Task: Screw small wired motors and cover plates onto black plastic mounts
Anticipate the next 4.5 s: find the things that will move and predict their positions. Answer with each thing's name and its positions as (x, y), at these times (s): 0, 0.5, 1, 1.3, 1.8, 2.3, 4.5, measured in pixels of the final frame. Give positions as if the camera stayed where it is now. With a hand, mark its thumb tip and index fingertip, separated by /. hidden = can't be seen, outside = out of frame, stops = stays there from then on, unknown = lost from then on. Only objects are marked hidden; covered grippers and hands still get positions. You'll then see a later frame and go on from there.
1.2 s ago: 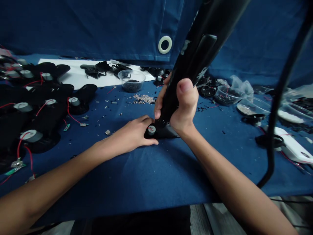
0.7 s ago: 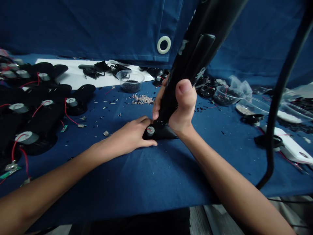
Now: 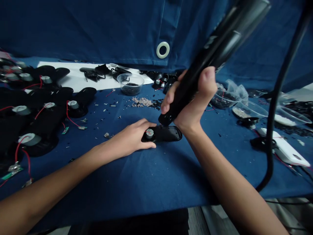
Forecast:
black corded electric screwdriver: (203, 70) (209, 121) (195, 129) (196, 132) stops
long black plastic mount with motor: (162, 134) (161, 136) (158, 135) (152, 145) (132, 159) (66, 59) (74, 78)
small wired motor on round black base: (263, 144) (263, 144) (263, 144) (263, 144) (263, 144) (263, 144) (245, 104)
left hand: (156, 144)/(157, 127) (152, 147)/(157, 127) (152, 149)/(151, 128) (147, 166)/(146, 146) (114, 193)/(117, 165) (75, 55)/(65, 67) (168, 108)/(177, 125)
right hand: (207, 70)/(180, 83) (212, 108)/(212, 111) (195, 121)/(200, 107) (183, 155)/(174, 150) (177, 167)/(171, 147) (204, 149)/(198, 139) (219, 115)/(224, 98)

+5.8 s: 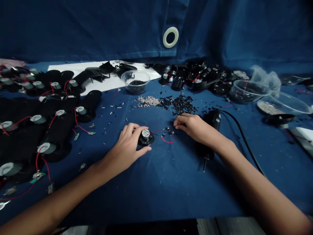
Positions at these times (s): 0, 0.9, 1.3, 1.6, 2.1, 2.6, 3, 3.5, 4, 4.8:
small wired motor on round black base: (145, 137) (154, 136) (152, 136) (151, 135) (150, 138) stops
left hand: (149, 146)/(149, 129) (154, 143)/(156, 131) (155, 144)/(155, 132) (152, 142)/(154, 131) (152, 145)/(153, 135) (152, 144)/(153, 135) (152, 145)/(153, 134) stops
right hand: (179, 125)/(176, 127) (189, 120)/(186, 118) (158, 171)/(152, 172) (157, 173)/(147, 173) (158, 145)/(155, 143) (157, 145)/(155, 142) (162, 145)/(157, 145) (157, 150)/(154, 149) (159, 149)/(156, 150) (163, 151)/(162, 154)

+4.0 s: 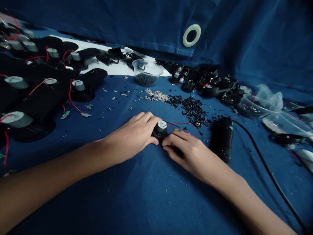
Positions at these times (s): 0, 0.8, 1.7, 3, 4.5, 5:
right hand: (169, 147)/(164, 149) (173, 151)/(171, 154) (170, 141)/(165, 139) (166, 137)/(164, 134) (167, 153)/(163, 156) (171, 150)/(165, 150)

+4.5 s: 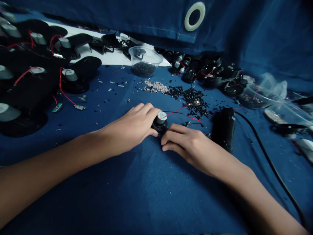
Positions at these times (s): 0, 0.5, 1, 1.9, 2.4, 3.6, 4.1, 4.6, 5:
left hand: (157, 130)/(161, 119) (157, 130)/(162, 119) (158, 130)/(159, 121) (157, 131)/(159, 121) (157, 131)/(159, 121) (156, 129)/(165, 115) (167, 114)/(165, 114) (162, 115)/(164, 115) (164, 116)/(168, 118)
right hand: (167, 145)/(163, 148) (172, 141)/(165, 142) (166, 126)/(162, 128) (166, 126)/(163, 128) (163, 129)/(161, 131) (186, 124)/(186, 122) (193, 118)/(185, 115) (195, 110)/(192, 116) (178, 144)/(171, 137)

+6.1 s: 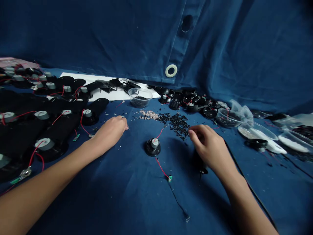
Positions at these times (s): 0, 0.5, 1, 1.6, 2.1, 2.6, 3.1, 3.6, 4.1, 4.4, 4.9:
black corded electric screwdriver: (201, 152) (202, 151) (195, 132) (185, 136) (184, 135) (183, 136) (195, 140) (194, 145) (196, 143) stops
left hand: (126, 127)/(126, 130) (135, 127)/(136, 127) (155, 144)/(156, 144) (154, 143)/(154, 144) (154, 142)/(154, 143) (161, 151)/(160, 135) (153, 148)/(158, 147) (155, 162)/(154, 165) (151, 148)/(152, 151) (152, 149)/(154, 154) (162, 167)/(159, 179)
right hand: (189, 133)/(190, 133) (192, 144)/(204, 137) (197, 125)/(197, 129) (187, 129)/(187, 133) (186, 130)/(185, 132) (186, 129)/(185, 134) (192, 132)/(196, 135) (194, 133)/(206, 135) (163, 158)/(155, 150) (162, 158)/(156, 151) (168, 147)/(163, 141)

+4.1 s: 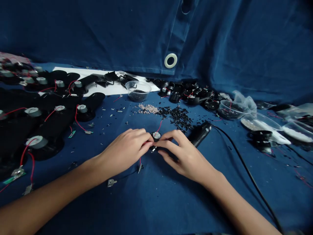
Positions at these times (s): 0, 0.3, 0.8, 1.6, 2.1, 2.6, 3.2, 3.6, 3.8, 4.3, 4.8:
black corded electric screwdriver: (198, 136) (198, 136) (198, 136) (198, 136) (198, 136) (198, 136) (198, 136) (198, 136) (194, 139) (227, 123) (198, 122)
left hand: (150, 142)/(152, 146) (152, 143)/(153, 148) (162, 161)/(159, 174) (155, 143)/(158, 143) (154, 140)/(153, 141) (152, 143)/(154, 143) (154, 145)/(155, 146) (152, 146)/(156, 147) (156, 147)/(155, 147) (155, 148)/(156, 148) (155, 149)/(158, 150)
right hand: (163, 153)/(154, 144) (162, 152)/(155, 146) (168, 141)/(162, 135) (164, 145)/(157, 141) (168, 143)/(160, 140) (165, 144)/(159, 144) (163, 147)/(158, 147) (197, 129)/(212, 127) (189, 131)/(201, 128) (232, 112)/(225, 115) (211, 104)/(206, 109)

